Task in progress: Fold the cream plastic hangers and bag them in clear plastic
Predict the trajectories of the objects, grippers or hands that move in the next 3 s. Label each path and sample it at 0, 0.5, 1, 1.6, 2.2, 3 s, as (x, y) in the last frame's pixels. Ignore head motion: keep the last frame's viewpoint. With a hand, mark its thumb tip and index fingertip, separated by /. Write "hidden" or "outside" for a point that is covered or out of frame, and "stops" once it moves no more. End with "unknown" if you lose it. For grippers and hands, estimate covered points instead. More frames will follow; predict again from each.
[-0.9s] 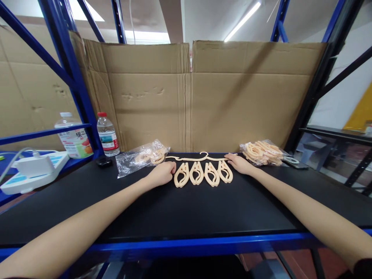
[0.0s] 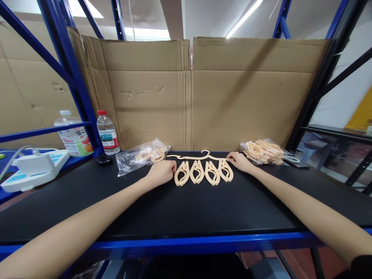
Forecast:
cream folding plastic hanger: (206, 157) (212, 140) (200, 154) (199, 149) (204, 178) (206, 179)
left hand: (169, 172)/(174, 173) (177, 165)/(179, 161) (190, 171)/(190, 158) (183, 159)/(180, 153) (196, 169)/(193, 166) (201, 178)/(199, 173)
right hand: (227, 159)/(227, 161) (234, 151)/(235, 154) (227, 157)/(227, 161) (227, 156)/(223, 156) (219, 168)/(218, 154) (212, 173)/(210, 171)

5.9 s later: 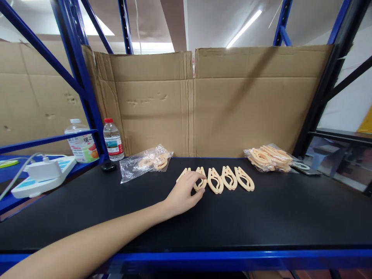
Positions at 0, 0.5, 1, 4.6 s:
clear plastic bag: (141, 164) (141, 164) (141, 164) (217, 199)
left hand: (202, 191)/(207, 183) (199, 193)/(204, 185) (204, 203)/(204, 184) (207, 225)/(213, 188)

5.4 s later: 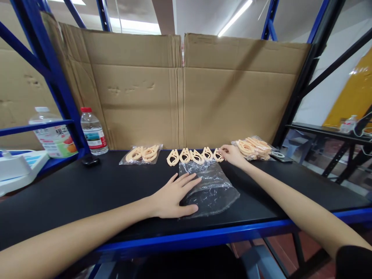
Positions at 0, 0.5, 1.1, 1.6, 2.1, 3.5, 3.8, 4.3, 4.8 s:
cream folding plastic hanger: (219, 155) (225, 160) (240, 172) (211, 185) hidden (213, 173) stops
cream folding plastic hanger: (208, 154) (208, 154) (208, 154) (208, 154) (208, 154) hidden (225, 147) (209, 193) (193, 171)
left hand: (197, 209)/(203, 180) (196, 208)/(206, 205) (197, 208)/(209, 197) (198, 211)/(212, 187) (198, 212)/(213, 187) unknown
right hand: (220, 152)/(217, 154) (233, 160)/(223, 158) (258, 175)/(248, 168) (220, 204)/(208, 193) unknown

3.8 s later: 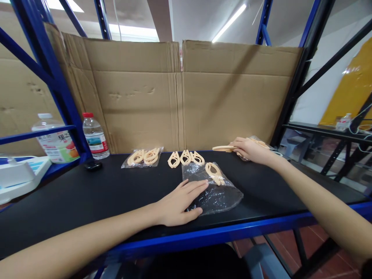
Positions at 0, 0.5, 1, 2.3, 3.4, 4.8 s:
cream folding plastic hanger: (224, 148) (211, 193) (194, 172) stops
cream folding plastic hanger: (198, 159) (198, 159) (198, 159) (198, 159) (198, 157) (217, 188)
right hand: (233, 149)/(228, 151) (219, 206)/(209, 201) (205, 202)/(202, 199) (214, 188)/(209, 194) (205, 160)/(190, 154) (231, 207)/(223, 208)

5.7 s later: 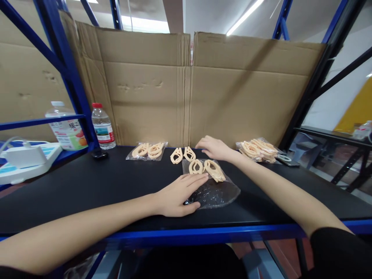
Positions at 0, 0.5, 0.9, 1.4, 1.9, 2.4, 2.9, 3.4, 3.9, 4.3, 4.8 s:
cream folding plastic hanger: (189, 154) (197, 155) (214, 155) (214, 194) (209, 177) (209, 173) (208, 171) (208, 171) (208, 171) hidden hidden
cream folding plastic hanger: (177, 156) (177, 156) (177, 156) (177, 156) (177, 156) (177, 156) (176, 156) (187, 154) (223, 187) (210, 171) (205, 168)
clear plastic bag: (210, 184) (210, 184) (210, 184) (209, 184) (207, 181) (206, 181) (208, 182) (208, 182) (206, 181) stops
left hand: (199, 206)/(213, 179) (198, 207)/(211, 180) (198, 207)/(209, 180) (198, 205)/(209, 175) (196, 201)/(207, 172) (195, 201)/(207, 171) (196, 202)/(208, 174) (196, 202)/(207, 174) (195, 201)/(206, 171) (195, 200)/(207, 170) (179, 195)/(195, 190)
right hand: (204, 150)/(197, 150) (204, 155)/(197, 153) (220, 151)/(217, 153) (222, 214)/(217, 210) (205, 186)/(201, 180) (203, 182)/(199, 180) (190, 151)/(175, 148) (197, 148)/(192, 150) (254, 198)/(244, 193) (218, 181)/(213, 183) (237, 184)/(223, 184)

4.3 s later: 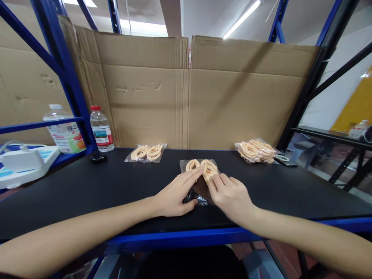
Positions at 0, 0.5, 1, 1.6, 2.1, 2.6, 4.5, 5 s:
clear plastic bag: (203, 181) (205, 180) (203, 174) (199, 173) (210, 166) (252, 144) (248, 146) (248, 146)
clear packet of cream hangers: (146, 153) (146, 153) (146, 153) (146, 153) (146, 153) (146, 153) (148, 152) (164, 163)
left hand: (194, 201)/(206, 171) (178, 197)/(194, 192) (184, 178)/(180, 174) (182, 186)/(187, 183) (190, 171)/(199, 170) (235, 130)/(234, 132) (162, 149)/(154, 143) (175, 166)/(175, 154)
right hand: (217, 182)/(212, 184) (236, 184)/(222, 184) (224, 172)/(224, 170) (220, 185)/(214, 179) (231, 161)/(227, 166) (262, 123)/(257, 126) unknown

